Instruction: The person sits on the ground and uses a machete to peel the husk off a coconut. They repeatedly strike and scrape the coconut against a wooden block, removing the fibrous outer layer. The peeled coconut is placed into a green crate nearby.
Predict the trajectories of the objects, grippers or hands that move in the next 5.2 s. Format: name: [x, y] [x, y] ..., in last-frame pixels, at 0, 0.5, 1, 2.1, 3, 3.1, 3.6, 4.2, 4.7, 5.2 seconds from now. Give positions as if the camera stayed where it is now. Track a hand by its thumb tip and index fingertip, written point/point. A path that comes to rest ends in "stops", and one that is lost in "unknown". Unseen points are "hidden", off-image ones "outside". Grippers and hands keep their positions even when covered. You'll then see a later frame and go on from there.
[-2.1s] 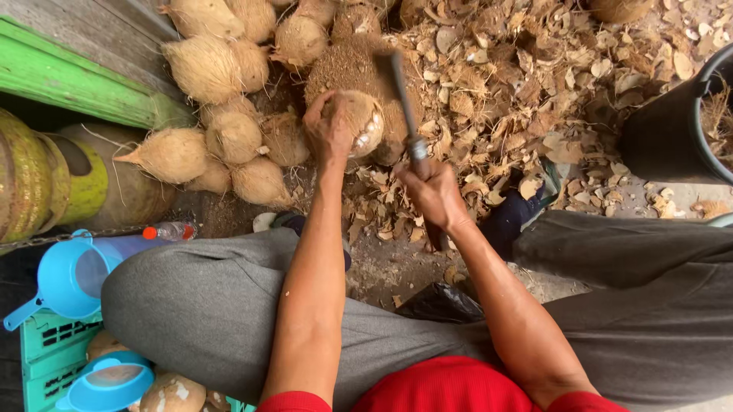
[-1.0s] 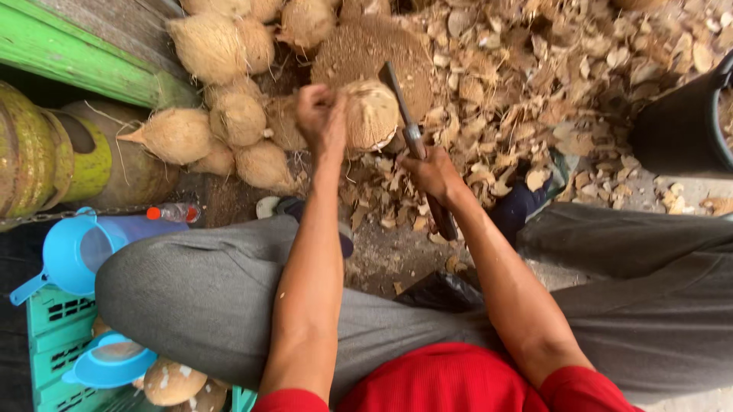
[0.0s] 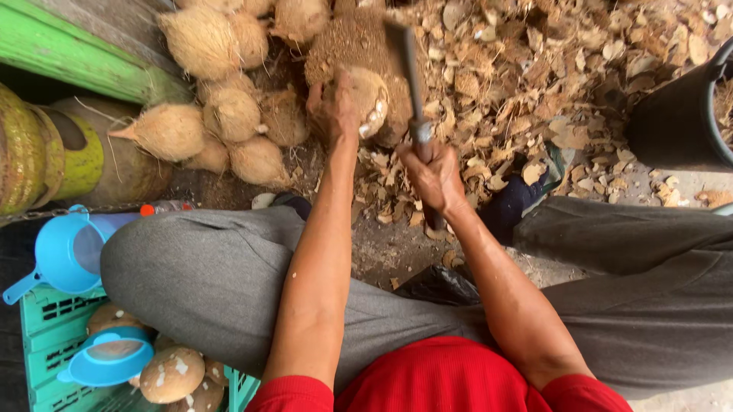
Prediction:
machete with a dark wooden handle: [417, 110] [411, 124] [398, 127] [429, 91] [415, 119] [399, 121] [409, 123] [425, 97] [402, 126] [409, 136]
left hand: [338, 66]/[325, 79] [334, 60]/[317, 77] [335, 63]/[332, 83] [341, 64]/[330, 66] [337, 66]/[333, 73] [334, 64]/[334, 75] [351, 73]/[334, 75] [343, 70]/[345, 74] [340, 72]/[340, 76] [339, 69]/[340, 80]
right hand: [400, 154]/[414, 167] [401, 148]/[408, 164] [395, 148]/[400, 161] [406, 136]/[420, 161] [397, 141]/[409, 163] [387, 151]/[399, 168] [398, 156]/[405, 163] [401, 139]/[417, 163] [394, 153]/[404, 166] [400, 156]/[408, 168]

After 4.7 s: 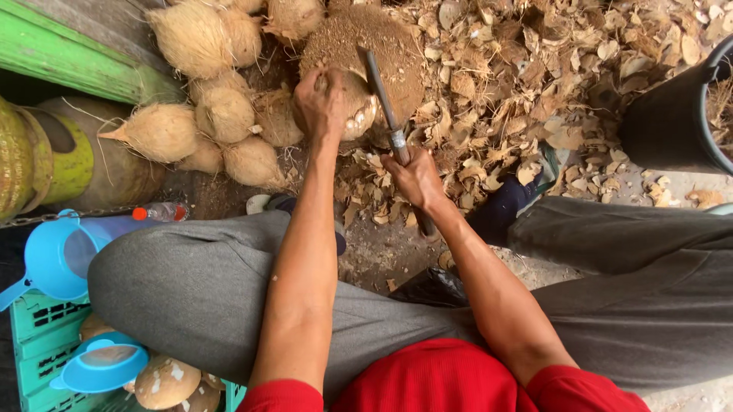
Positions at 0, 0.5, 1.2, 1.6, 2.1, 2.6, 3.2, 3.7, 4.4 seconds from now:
machete with a dark wooden handle: [394, 130] [402, 140] [415, 120] [392, 137] [412, 112] [406, 136] [432, 103] [397, 131] [423, 94]
left hand: [332, 77]/[332, 81] [330, 75]/[331, 85] [324, 66]/[329, 83] [320, 67]/[321, 77] [322, 69]/[326, 88] [328, 78]/[325, 93] [340, 70]/[341, 80] [335, 64]/[338, 83] [335, 62]/[338, 82]
right hand: [386, 158]/[397, 171] [393, 161]/[402, 173] [400, 151]/[406, 160] [382, 163]/[391, 148] [393, 149]/[402, 165] [397, 158]/[405, 158] [408, 143]/[417, 163] [388, 152]/[399, 170] [401, 138]/[413, 162]

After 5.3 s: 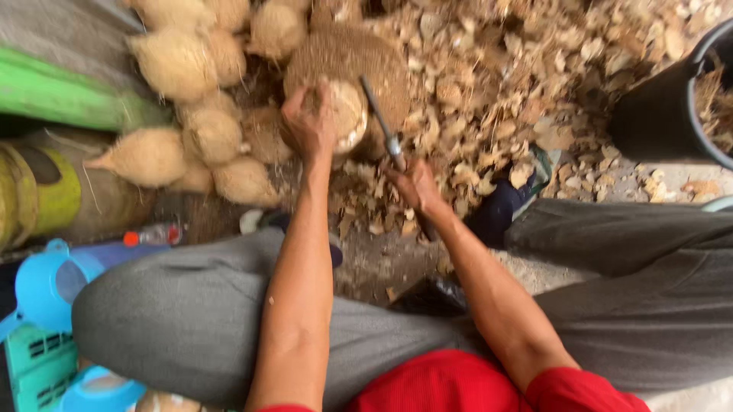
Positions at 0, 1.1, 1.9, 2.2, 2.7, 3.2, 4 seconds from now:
machete with a dark wooden handle: [392, 144] [389, 133] [390, 136] [398, 136] [396, 121] [412, 106] [403, 109]
left hand: [324, 74]/[321, 89] [327, 84]/[314, 88] [325, 89]/[316, 89] [323, 90]/[322, 95] [307, 92]/[313, 103] [325, 99]/[315, 93] [322, 97]/[317, 93]
right hand: [387, 162]/[393, 173] [383, 167]/[395, 178] [383, 160]/[394, 175] [393, 165]/[395, 173] [387, 157]/[399, 172] [399, 144]/[408, 165] [386, 152]/[399, 169]

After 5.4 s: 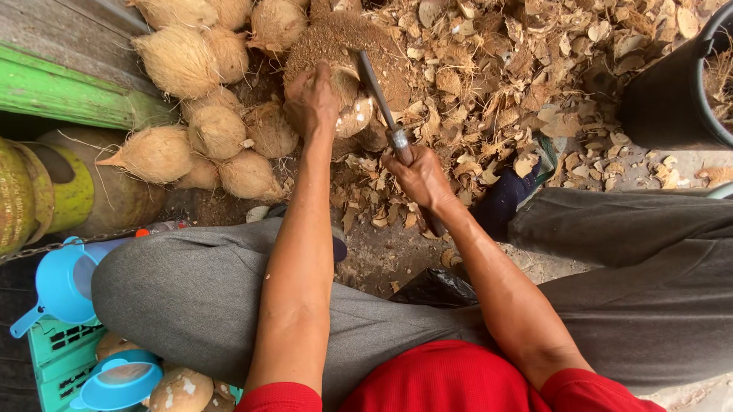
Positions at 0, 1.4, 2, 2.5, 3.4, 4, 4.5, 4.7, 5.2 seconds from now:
machete with a dark wooden handle: [395, 130] [413, 114] [390, 137] [407, 134] [382, 148] [385, 155] [387, 138] [389, 143] [390, 146]
partly peeled coconut with white patches: [340, 101] [340, 118] [340, 108] [340, 112] [331, 116] [334, 128] [328, 106] [329, 110] [335, 122]
left hand: [321, 65]/[317, 79] [328, 85]/[324, 84] [331, 71]/[331, 77] [330, 76]/[333, 84] [308, 86]/[319, 100] [309, 85]/[319, 99] [316, 81]/[312, 93] [343, 94]/[306, 84] [320, 97]/[305, 104]
right hand: [387, 155]/[401, 175] [396, 151]/[413, 170] [390, 158]/[400, 178] [387, 147]/[400, 167] [381, 170]/[387, 184] [381, 166]/[390, 178] [384, 167]/[393, 177] stops

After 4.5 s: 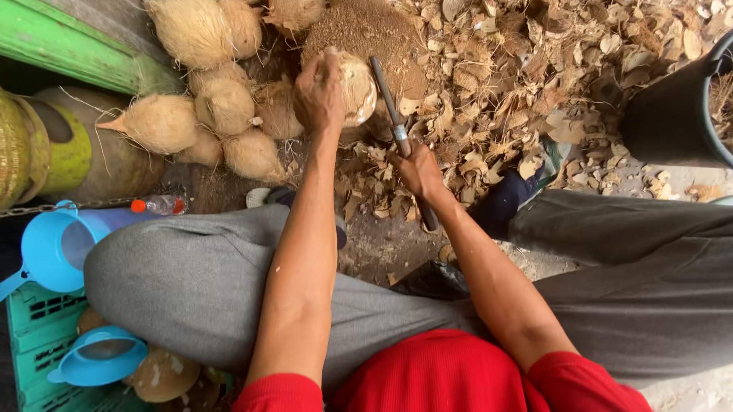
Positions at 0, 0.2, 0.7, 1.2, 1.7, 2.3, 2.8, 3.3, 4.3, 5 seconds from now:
machete with a dark wooden handle: [399, 130] [400, 136] [400, 139] [400, 142] [401, 145] [402, 144] [403, 144] [402, 145] [410, 128] [401, 146]
partly peeled coconut with white patches: [344, 92] [345, 95] [349, 109] [349, 111] [349, 112] [349, 112] [349, 111] [350, 112] stops
left hand: [336, 63]/[328, 76] [363, 80]/[324, 66] [338, 81]/[320, 87] [333, 82]/[322, 91] [334, 82]/[320, 90] [334, 85]/[321, 91] [335, 83]/[321, 90] [335, 82]/[321, 90] [336, 75]/[338, 81] [334, 75]/[336, 82]

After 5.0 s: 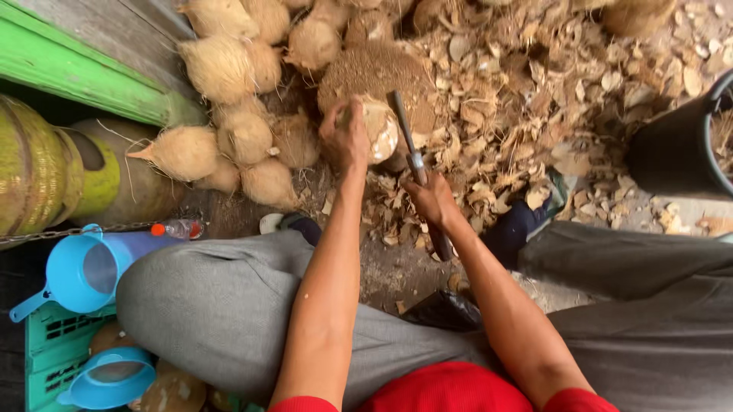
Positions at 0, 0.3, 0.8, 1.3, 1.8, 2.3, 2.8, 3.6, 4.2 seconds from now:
machete with a dark wooden handle: [415, 158] [419, 157] [421, 156] [417, 162] [425, 173] [421, 164] [423, 167] [451, 146] [447, 163]
partly peeled coconut with white patches: [366, 130] [371, 126] [371, 123] [368, 127] [373, 136] [370, 125] [372, 124] [382, 125] [396, 133]
left hand: [353, 90]/[355, 96] [357, 92]/[355, 101] [357, 92]/[352, 98] [359, 88]/[357, 101] [363, 105]/[363, 115] [361, 90]/[358, 103] [358, 93]/[359, 96] [379, 94]/[378, 92] [397, 94]/[390, 108]
right hand: [411, 174]/[414, 184] [408, 179]/[419, 184] [405, 177]/[417, 186] [416, 177]/[420, 188] [412, 191]/[423, 206] [412, 179]/[419, 190] [423, 178]/[413, 186] [433, 179]/[431, 178] [436, 189]/[434, 204]

